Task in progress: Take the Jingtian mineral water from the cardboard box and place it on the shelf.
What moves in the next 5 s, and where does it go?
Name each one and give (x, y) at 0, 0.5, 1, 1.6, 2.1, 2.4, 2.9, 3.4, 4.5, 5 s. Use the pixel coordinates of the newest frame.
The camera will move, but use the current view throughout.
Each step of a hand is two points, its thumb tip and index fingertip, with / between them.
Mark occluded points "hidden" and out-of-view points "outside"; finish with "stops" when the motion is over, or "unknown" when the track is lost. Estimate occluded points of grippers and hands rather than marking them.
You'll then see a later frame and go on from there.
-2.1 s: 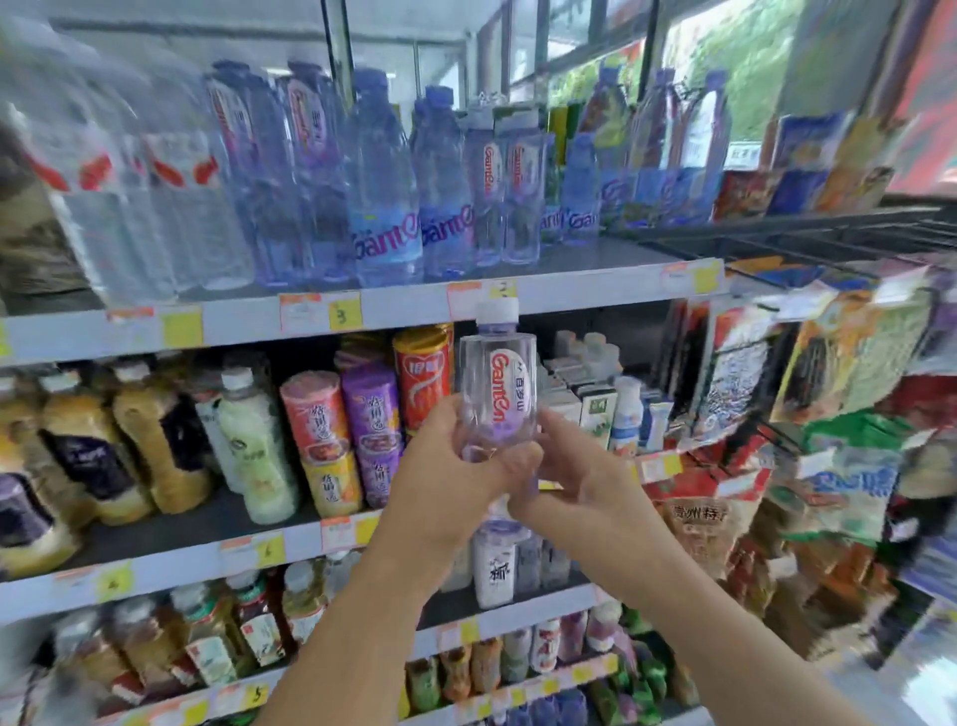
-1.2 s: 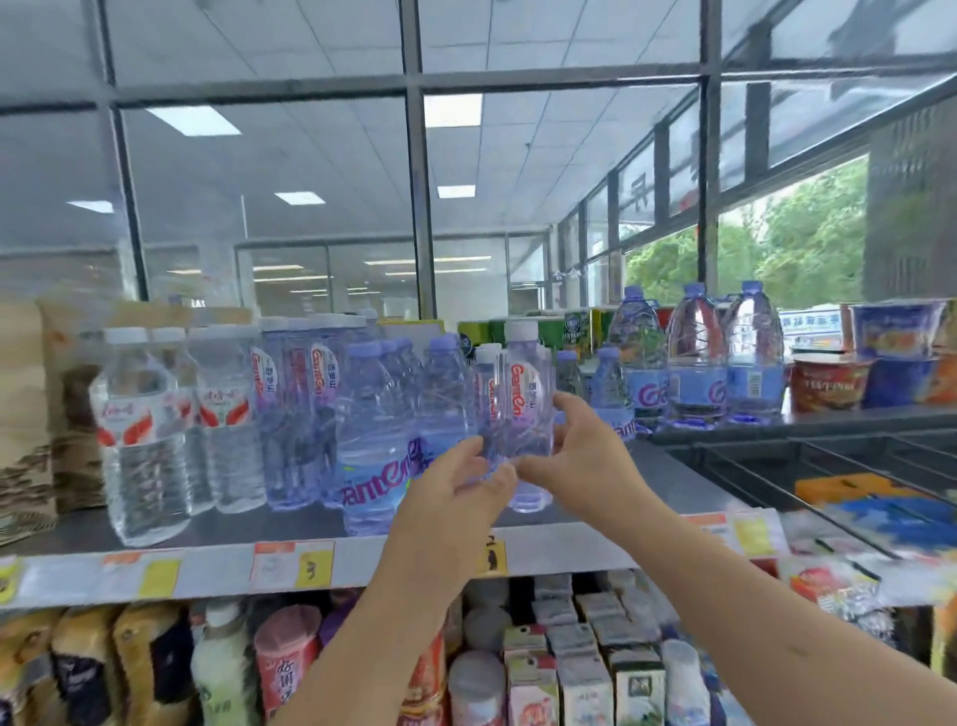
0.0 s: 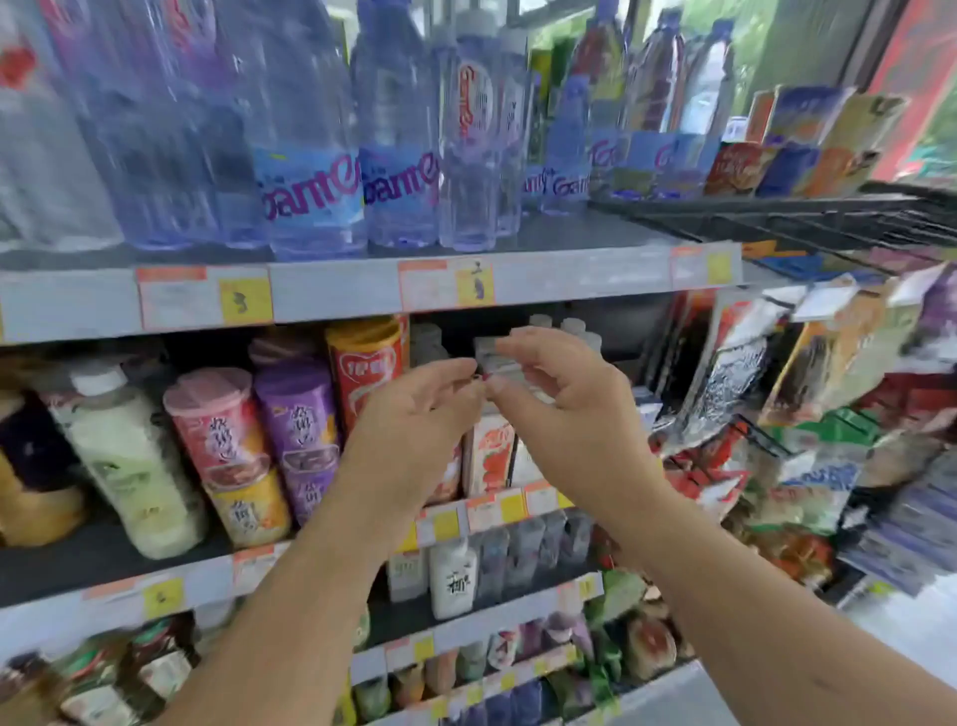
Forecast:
purple-capped Jingtian water bottle: hidden outside outside outside outside outside (571, 529) (558, 329) (538, 170) (522, 164)
left hand: (482, 391)/(487, 370) (467, 706)/(466, 678) outside outside outside outside outside/(568, 574) (642, 538)/(568, 357) (563, 186)/(581, 148) (559, 181)/(569, 152)
right hand: (495, 380)/(495, 344) outside/(529, 709) outside outside outside outside (678, 333)/(656, 218) (551, 385)/(602, 203) (544, 181)/(571, 142) (527, 183)/(552, 163)

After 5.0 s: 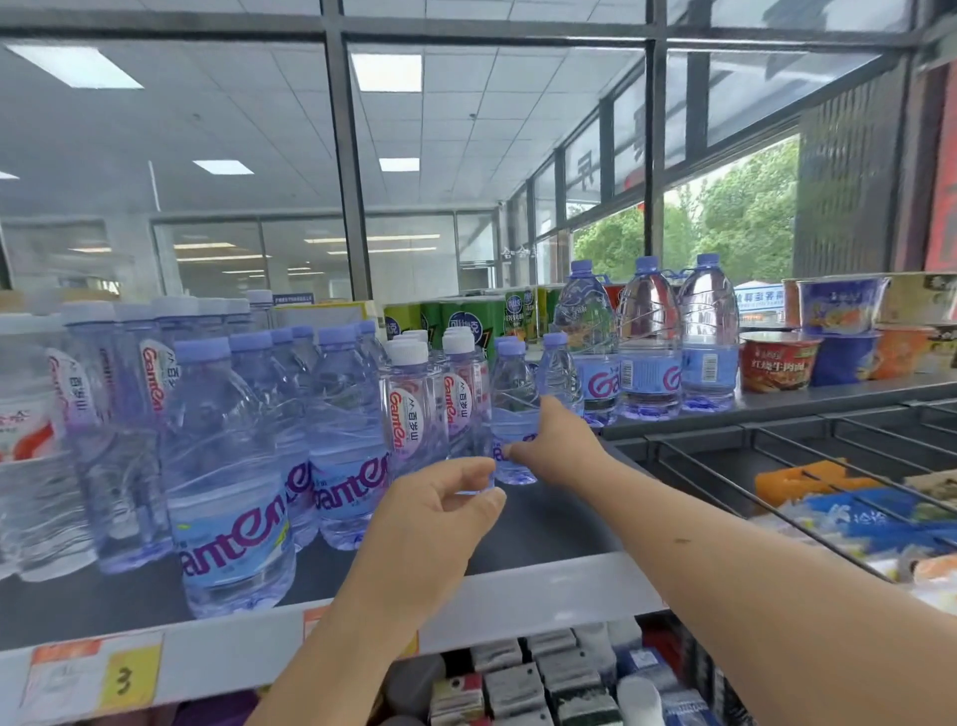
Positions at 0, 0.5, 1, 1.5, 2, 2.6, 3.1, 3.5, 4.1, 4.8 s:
purple-capped Jingtian water bottle: outside outside outside outside outside outside outside outside outside (587, 437)
left hand: (498, 492)/(505, 462) (468, 514)/(470, 481) outside outside outside outside outside unknown
right hand: (505, 447)/(534, 420) (500, 473)/(509, 439) outside outside outside outside outside unknown

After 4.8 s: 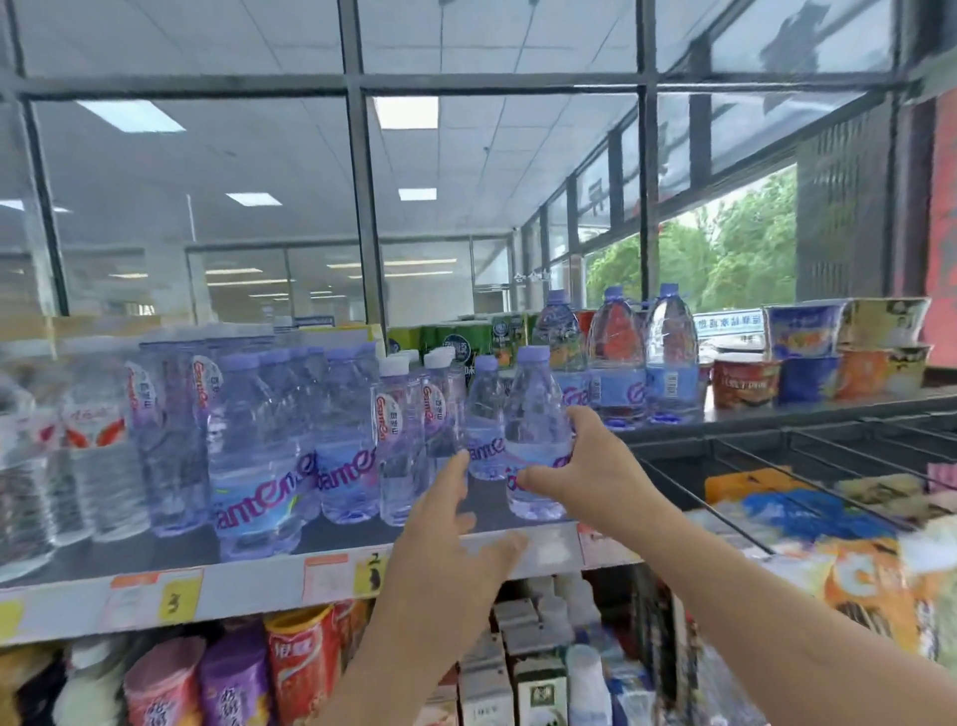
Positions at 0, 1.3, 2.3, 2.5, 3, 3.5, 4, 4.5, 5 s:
purple-capped Jingtian water bottle: (535, 434) (528, 416) hidden hidden hidden hidden hidden hidden hidden
purple-capped Jingtian water bottle: outside outside outside outside outside outside outside hidden (337, 637)
left hand: (523, 521)/(464, 432) (501, 454)/(491, 425) outside outside outside outside outside unknown
right hand: (519, 476)/(549, 431) (521, 453)/(535, 424) outside outside outside outside outside outside (439, 496)/(411, 400)

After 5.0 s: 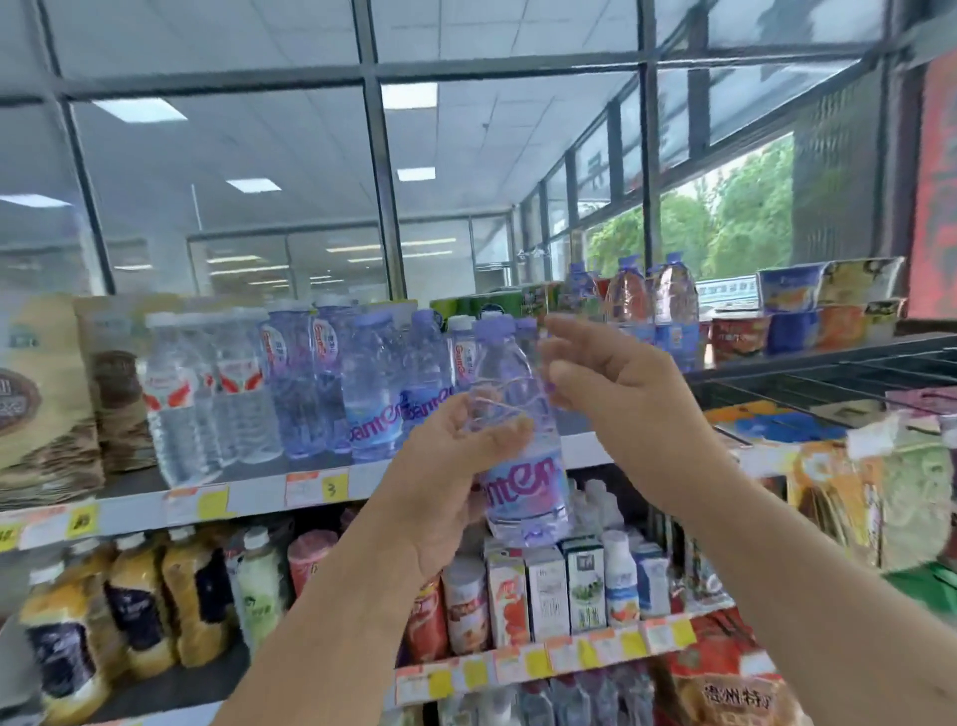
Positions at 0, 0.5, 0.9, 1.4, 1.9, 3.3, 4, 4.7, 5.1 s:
purple-capped Jingtian water bottle: (516, 434) (568, 376) (557, 370) (539, 372) (539, 370) hidden hidden hidden hidden
left hand: (546, 432)/(519, 400) (603, 369)/(544, 363) (531, 371)/(525, 362) (521, 395)/(519, 387) (527, 415)/(529, 407) outside outside outside outside/(481, 720)
right hand: (557, 369)/(543, 316) (546, 423)/(568, 380) (544, 402)/(568, 375) (528, 399)/(549, 383) (547, 402)/(557, 388) outside outside outside (473, 628)/(452, 586)

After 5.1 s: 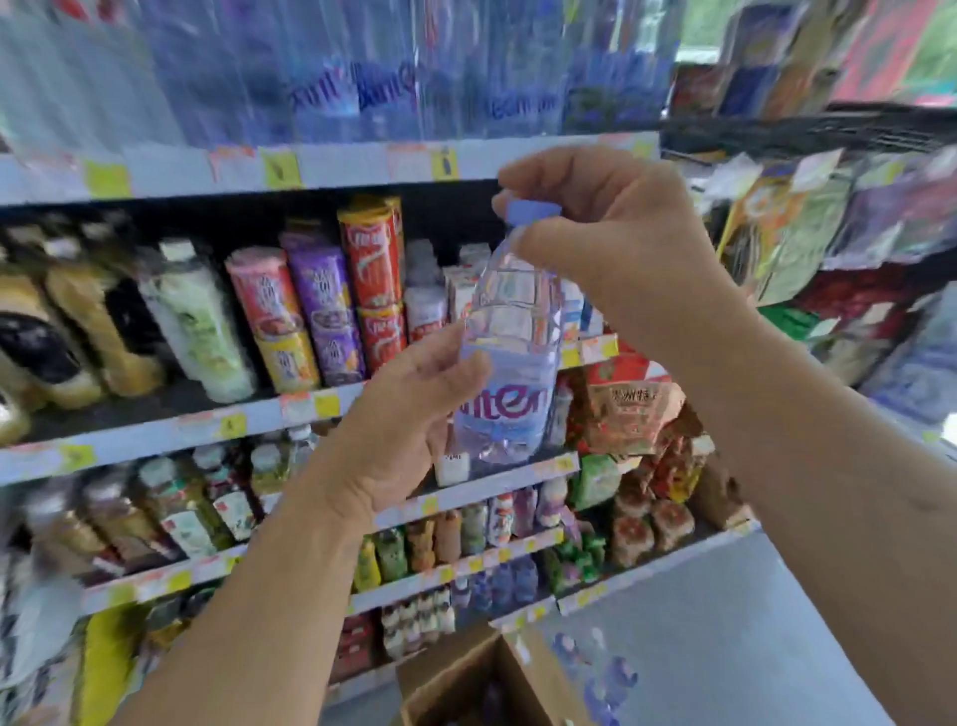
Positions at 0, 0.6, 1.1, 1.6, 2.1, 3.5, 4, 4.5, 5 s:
purple-capped Jingtian water bottle: (510, 338) (584, 95) (599, 46) (560, 79) (567, 70) hidden hidden hidden hidden
purple-capped Jingtian water bottle: (452, 716) (452, 716) (452, 716) (452, 716) (452, 716) (452, 716) (450, 722) (461, 710) (491, 546)
left hand: (496, 358)/(515, 336) (603, 102)/(595, 90) outside/(573, 12) (565, 15)/(554, 30) (534, 58)/(538, 62) (441, 693)/(450, 685) (434, 690)/(437, 677) (430, 680)/(441, 672) (452, 544)/(475, 541)
right hand: (520, 243)/(505, 190) (564, 154)/(577, 81) (584, 83)/(613, 54) (547, 109)/(564, 81) (562, 88)/(578, 65) (481, 717)/(477, 699) outside/(447, 725) (465, 706)/(458, 699) (506, 519)/(490, 496)

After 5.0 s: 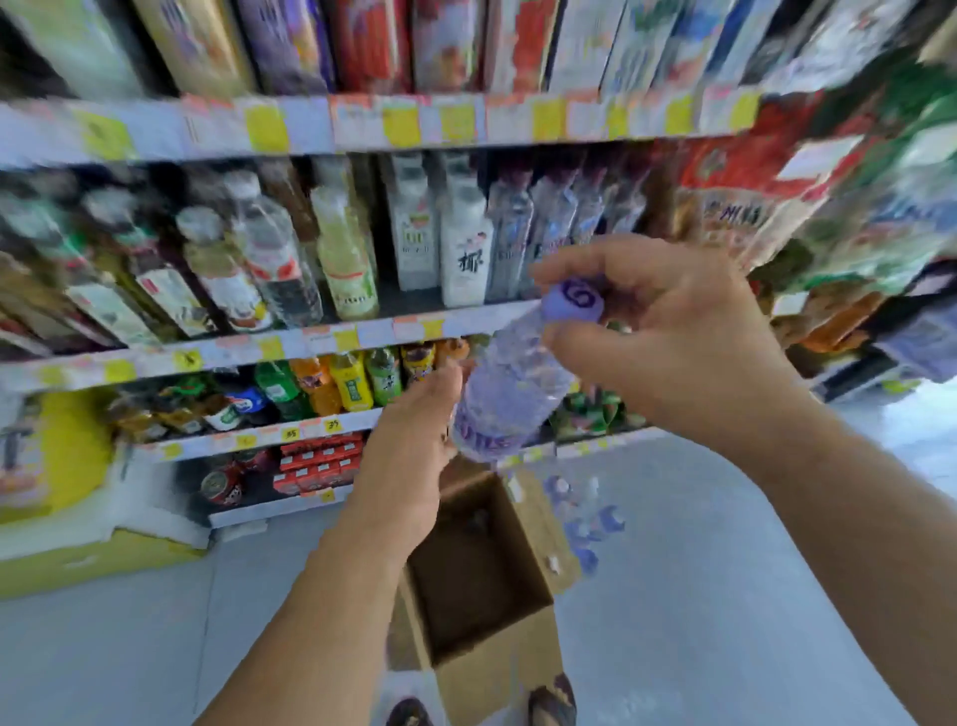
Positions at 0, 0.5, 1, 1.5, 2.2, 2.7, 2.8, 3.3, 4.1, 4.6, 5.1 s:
purple-capped Jingtian water bottle: (519, 374) hidden hidden hidden outside outside outside hidden hidden hidden hidden
purple-capped Jingtian water bottle: (480, 521) (480, 521) (480, 521) (480, 521) (480, 521) (480, 521) (480, 521) (480, 521) (476, 520) (473, 519) (497, 449)

